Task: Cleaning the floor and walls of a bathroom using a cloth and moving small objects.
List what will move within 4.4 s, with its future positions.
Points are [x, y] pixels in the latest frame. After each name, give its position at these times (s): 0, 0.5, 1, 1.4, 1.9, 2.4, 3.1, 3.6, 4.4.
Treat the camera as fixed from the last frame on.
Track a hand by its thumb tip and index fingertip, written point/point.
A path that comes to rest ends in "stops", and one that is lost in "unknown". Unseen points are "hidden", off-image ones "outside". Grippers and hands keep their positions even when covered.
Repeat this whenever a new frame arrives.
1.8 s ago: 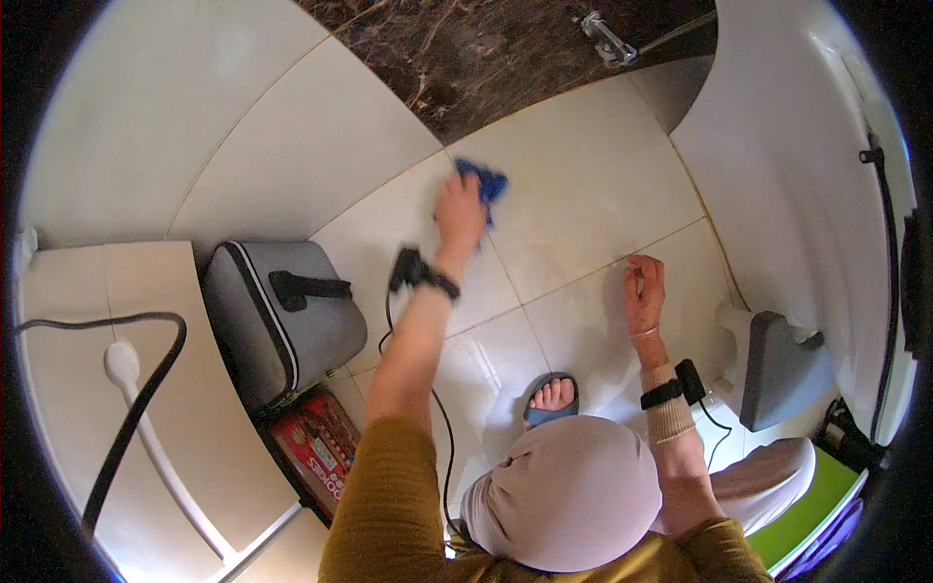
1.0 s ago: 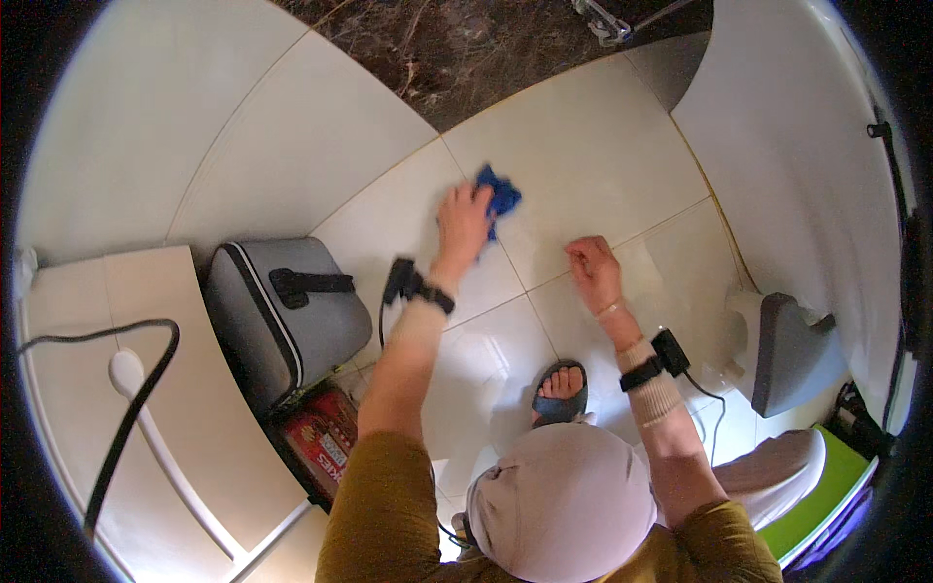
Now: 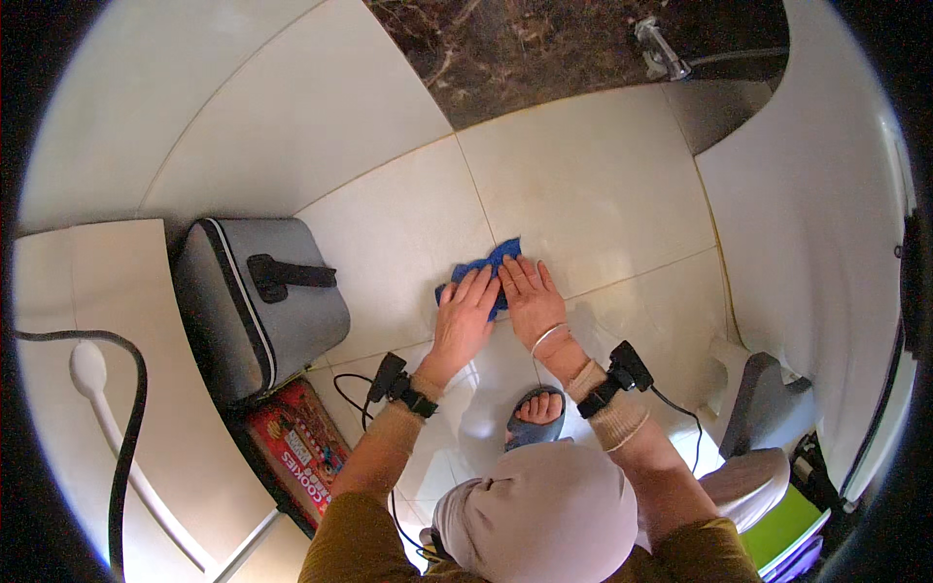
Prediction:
blue cloth: [485, 273] [484, 243] [514, 182] [526, 265] [527, 132] [519, 320] [453, 271] [414, 156] [331, 200]
left hand: [488, 316]/[493, 278] [481, 289]/[485, 250] [524, 221]/[526, 188] [530, 303]/[536, 273] [527, 152]/[520, 125] [512, 342]/[512, 319] [475, 281]/[477, 262] [427, 161]/[413, 141] [352, 212]/[334, 208]
right hand: [508, 287]/[504, 261] [502, 267]/[498, 239] [535, 199]/[538, 175] [552, 290]/[550, 261] [651, 287]/[662, 257] [649, 316]/[661, 293] [644, 309]/[660, 283] stops

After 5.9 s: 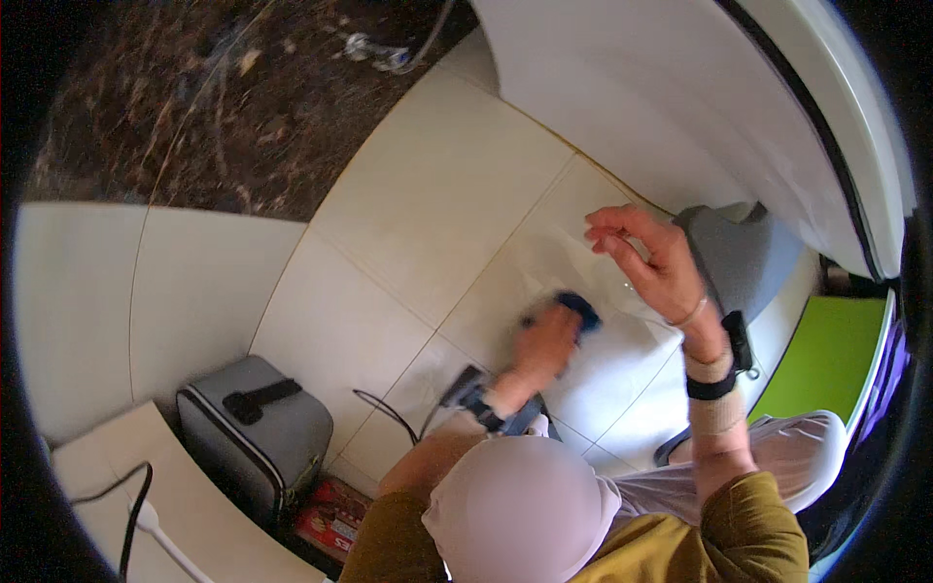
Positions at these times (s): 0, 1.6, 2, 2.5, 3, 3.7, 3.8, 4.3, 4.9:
blue cloth: [571, 313] [642, 269] [596, 357] [602, 317] [520, 445] [579, 305] [570, 270] [623, 244] [650, 353]
gray and white toilet footstool: [736, 259] [736, 259] [736, 259] [736, 259] [752, 266] [774, 289] [775, 287] [785, 304] [798, 302]
left hand: [569, 339]/[572, 317] [636, 293]/[648, 269] [588, 363]/[607, 343] [594, 332]/[602, 310] [510, 444]/[501, 419] [583, 303]/[578, 275] [575, 263]/[563, 238] [648, 261]/[653, 232] [636, 370]/[654, 355]

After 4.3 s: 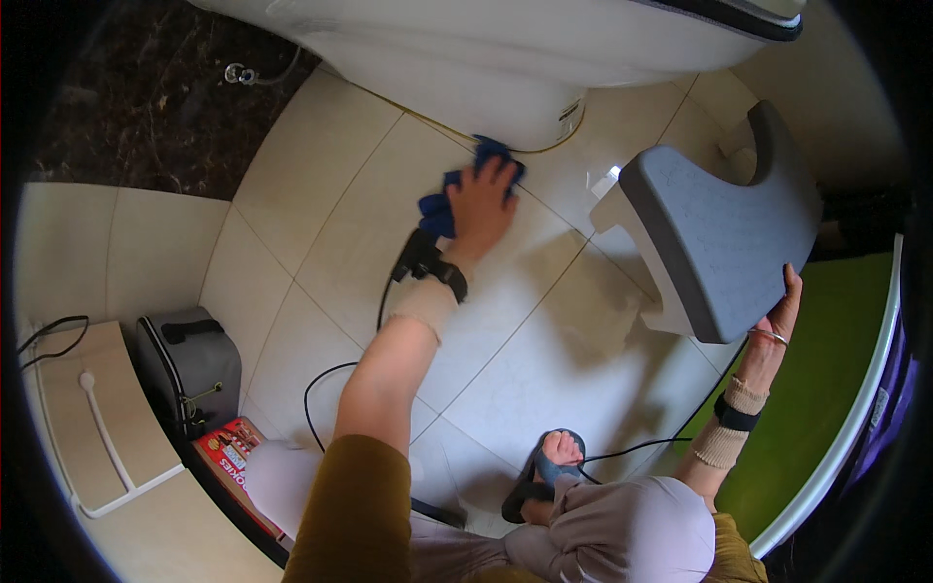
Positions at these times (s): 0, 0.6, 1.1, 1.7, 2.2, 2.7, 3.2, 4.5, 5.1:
blue cloth: [469, 184] [512, 306] [569, 321] [559, 203] [516, 395] [571, 178] [585, 217] [421, 343] [437, 352]
gray and white toilet footstool: [726, 233] [747, 228] [753, 229] [757, 235] [738, 227] [756, 278] [777, 247] [595, 223] [595, 223]
left hand: [510, 201]/[508, 167] [495, 327]/[515, 308] [578, 352]/[601, 338] [582, 223]/[592, 200] [526, 422]/[542, 410] [575, 172]/[581, 150] [607, 255]/[624, 238] [401, 330]/[416, 314] [417, 335]/[435, 318]
right hand: [785, 266]/[774, 250] [802, 266]/[793, 252] [807, 272]/[798, 258] [806, 280]/[798, 266] [800, 255]/[789, 240] [793, 290]/[779, 265] [800, 292]/[783, 268] [662, 268]/[656, 260] [445, 361]/[455, 338]

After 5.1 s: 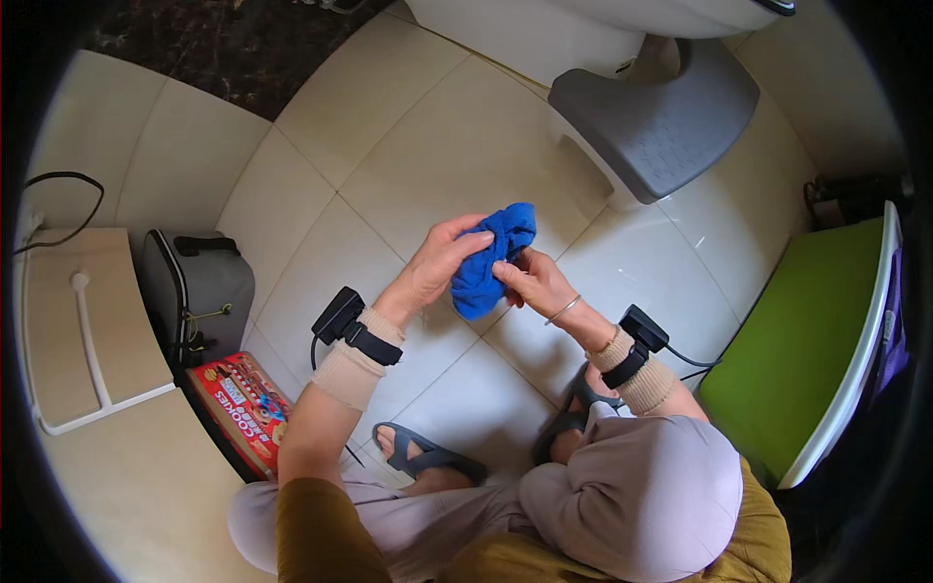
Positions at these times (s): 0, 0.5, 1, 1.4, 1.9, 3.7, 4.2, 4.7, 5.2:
blue cloth: [493, 257] [449, 213] [512, 174] [500, 172] [457, 173] [463, 123] [481, 118] [718, 175] [749, 256]
left hand: [482, 230]/[496, 220] [434, 178]/[451, 167] [393, 183]/[407, 178] [393, 196]/[393, 202] [470, 174]/[484, 109] [376, 146]/[377, 122] [502, 142]/[509, 123] [502, 226]/[473, 248] [474, 211]/[465, 218]
right hand: [501, 265]/[506, 252] [556, 219]/[543, 231] [621, 134]/[606, 125] [557, 101]/[538, 98] [440, 66]/[428, 87] outside [511, 49]/[494, 30] [811, 136]/[794, 112] [756, 239]/[765, 226]

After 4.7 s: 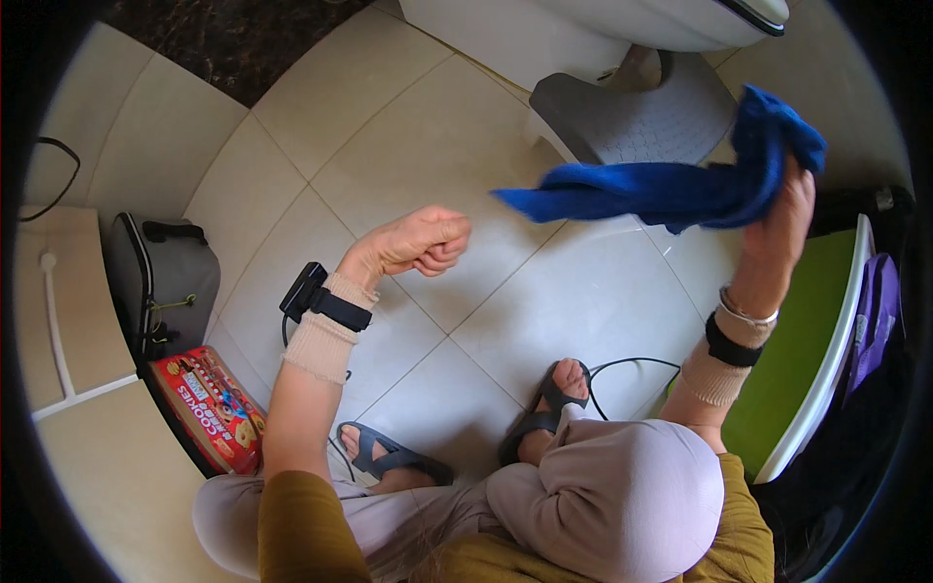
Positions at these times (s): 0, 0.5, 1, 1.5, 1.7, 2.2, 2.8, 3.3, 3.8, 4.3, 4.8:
blue cloth: [692, 182] [719, 264] [692, 279] [685, 270] stops
left hand: [472, 225]/[441, 246] [444, 211]/[434, 217] [538, 228]/[545, 184] [495, 198]/[502, 148] [508, 150]/[500, 108] [529, 246]/[545, 196] [446, 342]/[455, 286] [452, 278]/[449, 227] [553, 141]/[584, 164] [511, 145]/[530, 158] [370, 294]/[334, 273]
right hand: [790, 147]/[774, 124] [727, 248]/[737, 235] [656, 226]/[658, 221] [642, 238]/[637, 240] [630, 241]/[628, 238] [620, 254]/[619, 253] [492, 341]/[512, 282] [498, 319]/[510, 271] [548, 267]/[571, 227] [496, 327]/[491, 291] [430, 261]/[421, 215]

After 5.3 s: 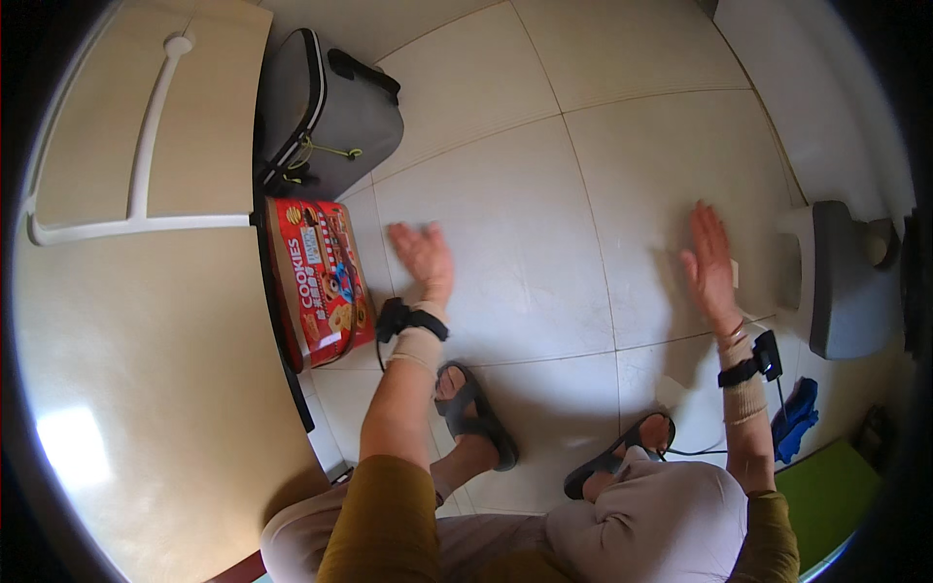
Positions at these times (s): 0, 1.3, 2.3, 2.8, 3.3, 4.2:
clump of loose hair: hidden [632, 364] [666, 314] [671, 297] [674, 309] [671, 307]
left hand: [436, 226]/[399, 224] [547, 378]/[572, 314] [640, 310]/[637, 307] [628, 316]/[644, 265] [646, 324]/[664, 286] [668, 300]/[662, 311]
right hand: [679, 255]/[688, 214] [705, 345]/[698, 351] [707, 349]/[691, 363] [704, 310]/[681, 326] [688, 318]/[681, 334] [660, 311]/[663, 311]

